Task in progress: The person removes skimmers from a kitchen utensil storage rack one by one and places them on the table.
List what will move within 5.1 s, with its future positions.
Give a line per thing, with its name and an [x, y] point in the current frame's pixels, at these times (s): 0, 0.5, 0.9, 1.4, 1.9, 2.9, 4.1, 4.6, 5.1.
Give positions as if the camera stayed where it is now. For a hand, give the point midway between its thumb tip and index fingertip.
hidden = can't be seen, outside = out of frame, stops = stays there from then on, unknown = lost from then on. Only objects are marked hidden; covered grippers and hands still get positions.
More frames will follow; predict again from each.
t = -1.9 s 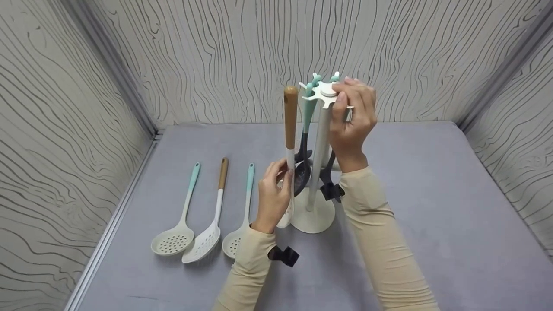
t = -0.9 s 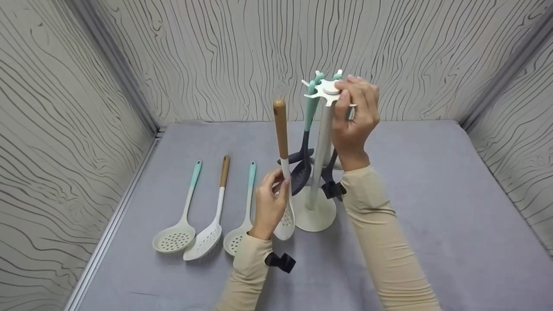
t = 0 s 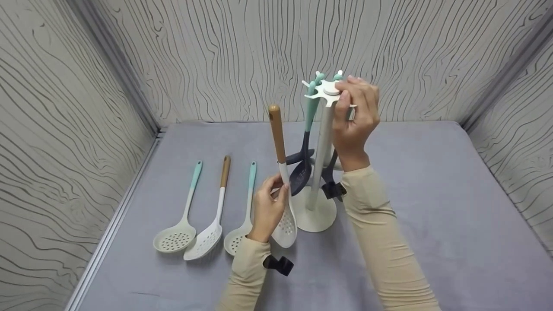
large white skimmer with wooden handle: [284, 176] [283, 179] [282, 182] [281, 183] [282, 188] [282, 196] [281, 202] [283, 205] [284, 206]
left hand: [292, 187] [291, 189] [289, 191] [290, 194] [290, 197] [289, 204] [289, 210] [290, 211] [291, 214]

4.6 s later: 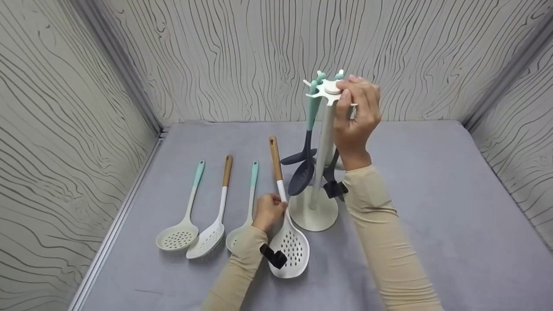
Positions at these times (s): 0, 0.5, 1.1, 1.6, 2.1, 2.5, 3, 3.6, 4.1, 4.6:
left hand: [291, 210] [293, 213] [295, 214] [291, 210] [292, 210] [291, 209] [291, 208] [292, 209] [291, 203] [287, 199]

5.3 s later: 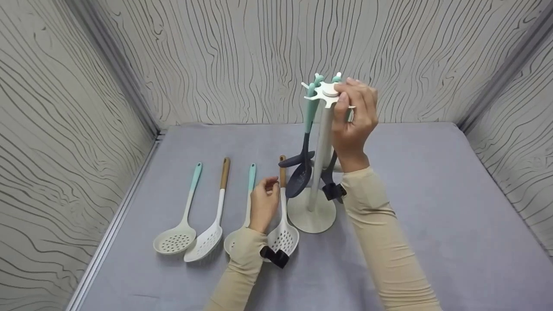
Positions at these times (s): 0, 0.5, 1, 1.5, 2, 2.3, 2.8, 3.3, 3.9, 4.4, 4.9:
left hand: [284, 188] [291, 176] [299, 158] [312, 141] [331, 120] [340, 109] stops
right hand: [346, 99] [346, 99] [346, 100] [347, 99] [354, 103] [361, 100] [357, 102] [364, 103] [376, 106] [375, 111] [374, 118]

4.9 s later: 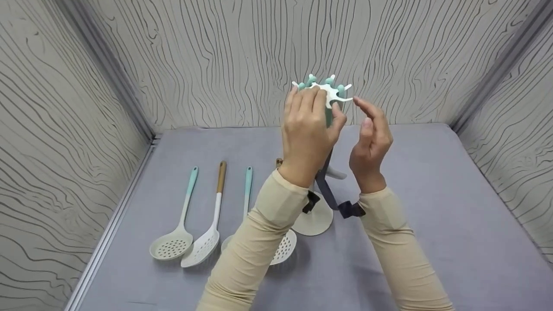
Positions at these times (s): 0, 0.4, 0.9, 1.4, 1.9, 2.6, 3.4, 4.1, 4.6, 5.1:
right hand: [368, 119] [368, 123] [360, 129] [356, 137] [351, 150] [340, 164] [326, 174] [324, 177] stops

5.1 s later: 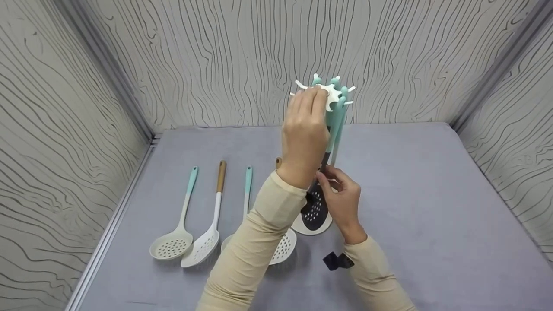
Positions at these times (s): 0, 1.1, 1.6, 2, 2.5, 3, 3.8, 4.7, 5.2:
dark gray skimmer with teal handle: [326, 159] [332, 164] [337, 165] [346, 165] [356, 165] [367, 170] [363, 190] [361, 197] [355, 201]
right hand: [325, 179] [329, 181] [333, 183] [341, 183] [349, 184] [361, 188] [363, 203] [362, 209] [357, 210]

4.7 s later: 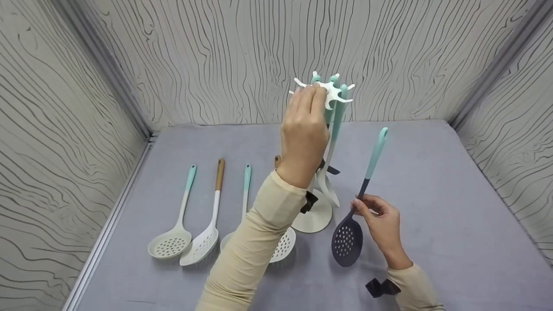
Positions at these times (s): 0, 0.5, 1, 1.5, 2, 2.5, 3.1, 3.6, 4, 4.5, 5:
dark gray skimmer with teal handle: [360, 195] [354, 199] [347, 206] [342, 208] [337, 211] [328, 212] stops
right hand: [361, 207] [356, 208] [352, 210] [348, 211] [343, 210] [332, 215] [331, 216] [329, 217] [330, 216] [334, 218] [335, 221]

